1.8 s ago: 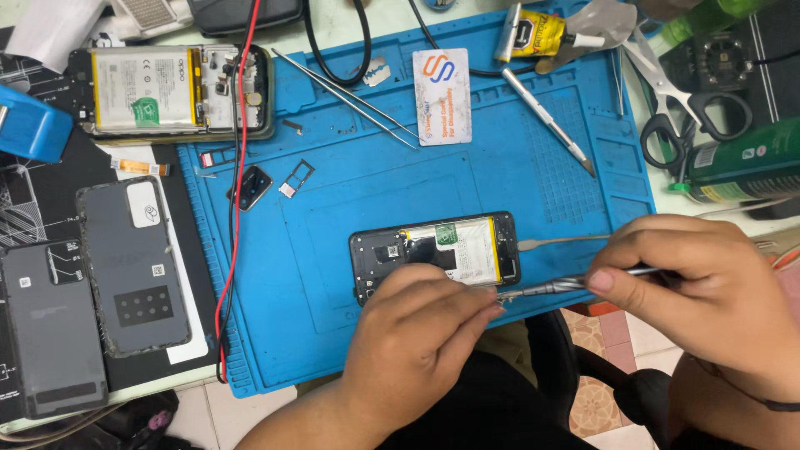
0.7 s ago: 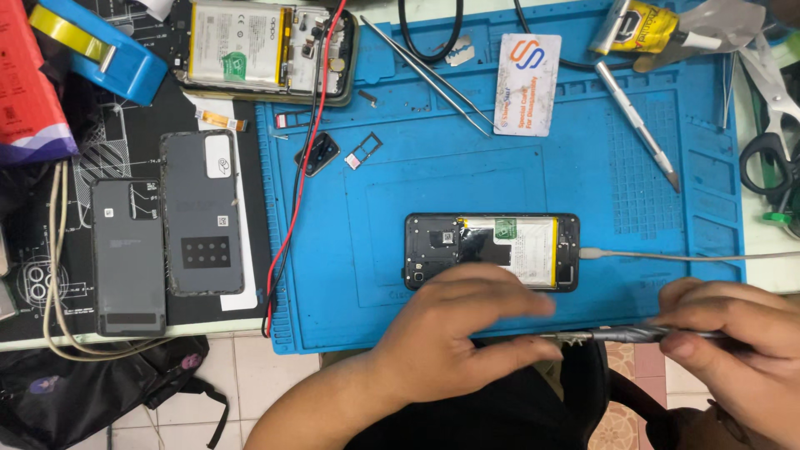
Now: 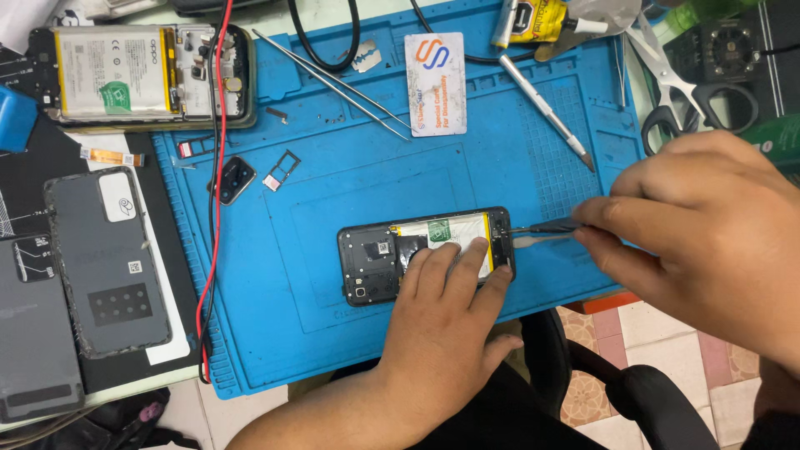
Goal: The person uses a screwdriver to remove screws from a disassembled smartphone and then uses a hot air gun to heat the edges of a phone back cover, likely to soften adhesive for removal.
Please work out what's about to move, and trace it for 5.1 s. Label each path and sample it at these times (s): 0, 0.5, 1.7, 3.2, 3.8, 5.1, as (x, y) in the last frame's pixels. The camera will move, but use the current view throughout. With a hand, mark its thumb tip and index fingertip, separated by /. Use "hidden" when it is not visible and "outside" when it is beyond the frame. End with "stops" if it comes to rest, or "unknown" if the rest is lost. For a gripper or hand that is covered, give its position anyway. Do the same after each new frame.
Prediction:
gray precision screwdriver: (571, 226) (541, 226) (523, 229) (548, 303) (602, 261) (558, 280)
left hand: (516, 348)/(506, 270) (510, 351)/(499, 270) (505, 354)/(497, 271) (461, 333)/(454, 319) (499, 343)/(476, 270) (454, 311)/(405, 263)
right hand: (588, 239)/(584, 215) (563, 256)/(557, 227) (553, 249)/(576, 227) (556, 319)/(565, 287) (620, 283)/(632, 253) (588, 286)/(583, 270)

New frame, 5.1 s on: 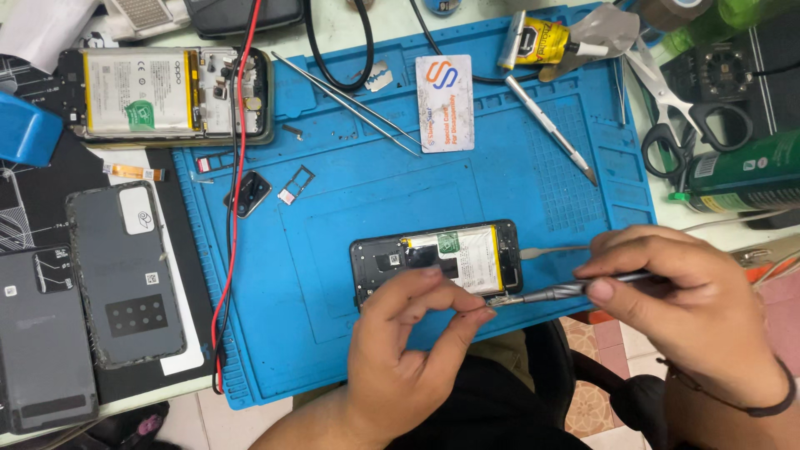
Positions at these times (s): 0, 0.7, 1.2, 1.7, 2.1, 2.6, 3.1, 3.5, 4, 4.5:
gray precision screwdriver: (572, 289) (597, 228) (562, 219) (524, 224) (532, 221) (511, 227) (521, 227) (587, 302) (590, 317) (568, 323)
left hand: (475, 319)/(430, 272) (547, 356)/(517, 262) (531, 363)/(510, 266) (526, 360)/(509, 265) (523, 357)/(507, 263) (521, 360)/(504, 263) (530, 356)/(508, 267) (502, 324)/(497, 302) (508, 346)/(499, 334) (495, 357)/(490, 346)
right hand: (603, 295)/(597, 279) (612, 244)/(628, 219) (576, 240)/(581, 216) (552, 244)/(573, 218) (544, 243)/(585, 223) (542, 247)/(578, 220) (544, 253)/(572, 229) (610, 328)/(623, 287) (605, 339)/(630, 304) (578, 340)/(590, 310)

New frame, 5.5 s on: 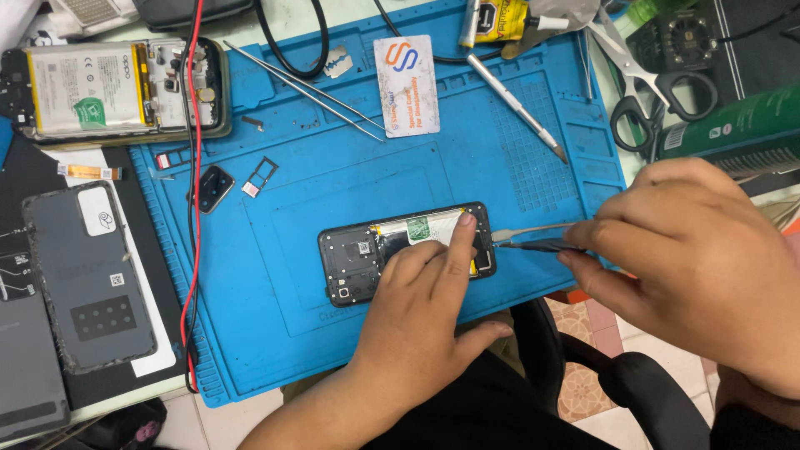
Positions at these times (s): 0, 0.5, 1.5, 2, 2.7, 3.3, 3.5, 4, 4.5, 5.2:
gray precision screwdriver: (559, 246) (522, 243) (501, 242) (498, 240) (563, 275) (526, 307) (530, 318) (552, 275) (513, 275) (503, 275)
left hand: (505, 336)/(467, 218) (492, 342)/(476, 267) (489, 341)/(473, 257) (492, 342)/(476, 256) (485, 304)/(477, 286) (473, 332)/(473, 314) (492, 342)/(483, 305) (520, 371)/(480, 229) (509, 361)/(469, 227) (498, 343)/(469, 227)
right hand: (573, 268)/(586, 244) (543, 272)/(548, 251) (533, 265)/(538, 241) (532, 271)/(533, 230) (582, 278)/(581, 271) (547, 310)/(539, 302) (552, 307)/(533, 312) (579, 296)/(577, 275) (548, 313)/(535, 282) (568, 306)/(556, 285)

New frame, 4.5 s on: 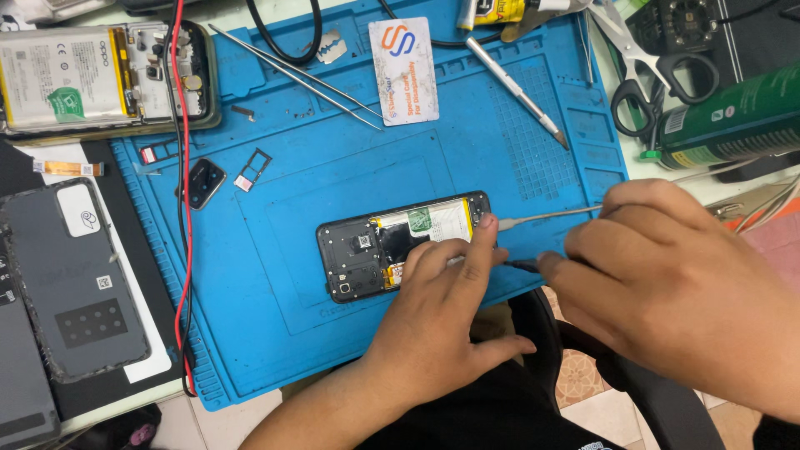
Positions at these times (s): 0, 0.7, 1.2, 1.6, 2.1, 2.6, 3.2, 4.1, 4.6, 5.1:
gray precision screwdriver: (530, 265) (518, 266) (525, 262) (518, 263) (570, 287) (555, 304) (565, 279) (555, 296) (592, 270) (532, 265)
left hand: (527, 353)/(486, 216) (515, 335)/(487, 216) (516, 332)/(488, 216) (520, 324)/(491, 215) (496, 308)/(488, 298) (503, 325)/(495, 304) (486, 303)/(471, 243) (476, 322)/(435, 266) (519, 352)/(517, 269) (508, 336)/(502, 262)
right hand: (567, 303)/(554, 271) (587, 295)/(575, 274) (545, 301)/(578, 264) (560, 287)/(571, 272) (595, 296)/(602, 278) (570, 295)/(575, 302) (582, 286)/(586, 264) (571, 307)/(578, 281) (595, 293)/(612, 261) (544, 286)/(569, 270)

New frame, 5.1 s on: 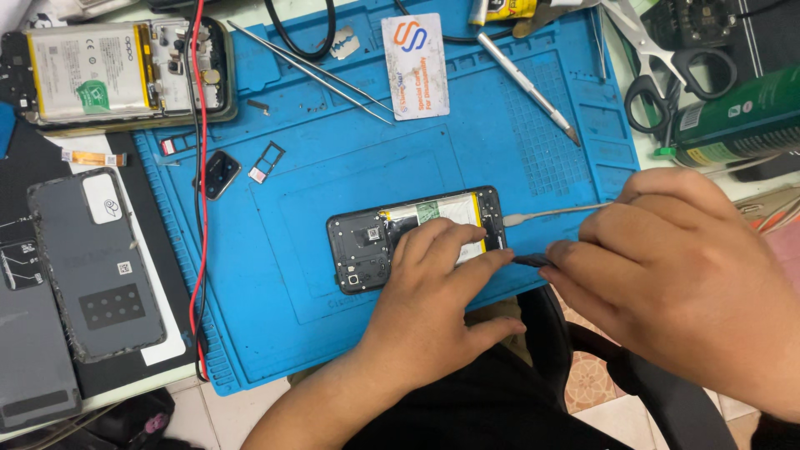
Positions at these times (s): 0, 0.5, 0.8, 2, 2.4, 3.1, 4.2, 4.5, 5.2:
gray precision screwdriver: (538, 260) (516, 260) (503, 260) (509, 262) (505, 261) (527, 158) stops
yellow glue tube: (506, 8) (506, 8) (506, 8) (506, 8) (506, 8) (506, 8) (534, 313) (550, 313) (562, 254)
white glue cap with pin: outside outside outside outside outside outside (504, 274) (491, 333) (274, 339)
left hand: (512, 330)/(508, 257) (507, 317)/(494, 225) (476, 276)/(484, 209) (471, 264)/(458, 179) (472, 262)/(462, 179) (489, 312)/(481, 296) (518, 370)/(497, 280) (497, 353)/(480, 326) (229, 347)/(261, 344)
right hand: (549, 280)/(574, 264) (563, 301)/(521, 259) (559, 295)/(513, 252) (582, 283)/(576, 269) (578, 295)/(559, 280) (547, 65)/(558, 37) (538, 339)/(513, 285) (528, 344)/(507, 299) (531, 283)/(527, 240)

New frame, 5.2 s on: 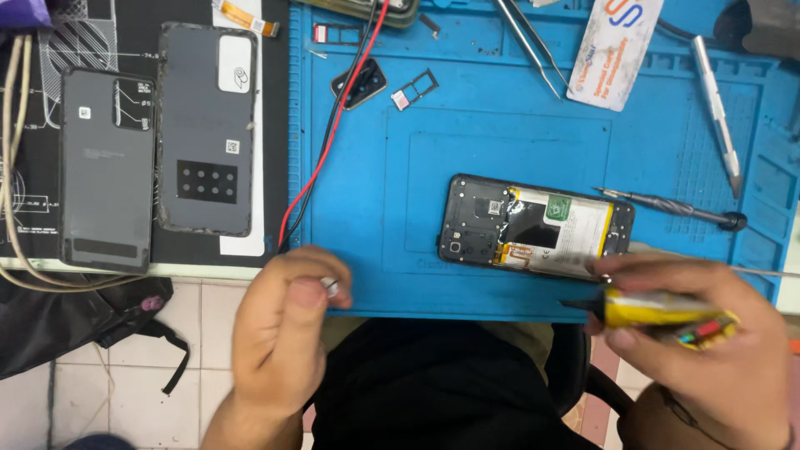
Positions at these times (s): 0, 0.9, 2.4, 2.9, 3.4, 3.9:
yellow glue tube: (662, 315) (510, 237) (511, 234) (517, 216) (523, 205) (522, 191)
white glue cap with pin: (330, 286) (396, 229) (401, 237) (404, 237) (402, 239) (398, 243)
left hand: (310, 284)/(334, 291) (367, 228)/(372, 236) (379, 233)/(376, 241) (381, 233)/(377, 241) (378, 235)/(374, 241) (376, 236)/(370, 244)
right hand: (623, 333)/(637, 288) (490, 262)/(504, 217) (489, 255)/(509, 217) (488, 236)/(513, 197) (493, 224)/(518, 190) (493, 204)/(521, 175)

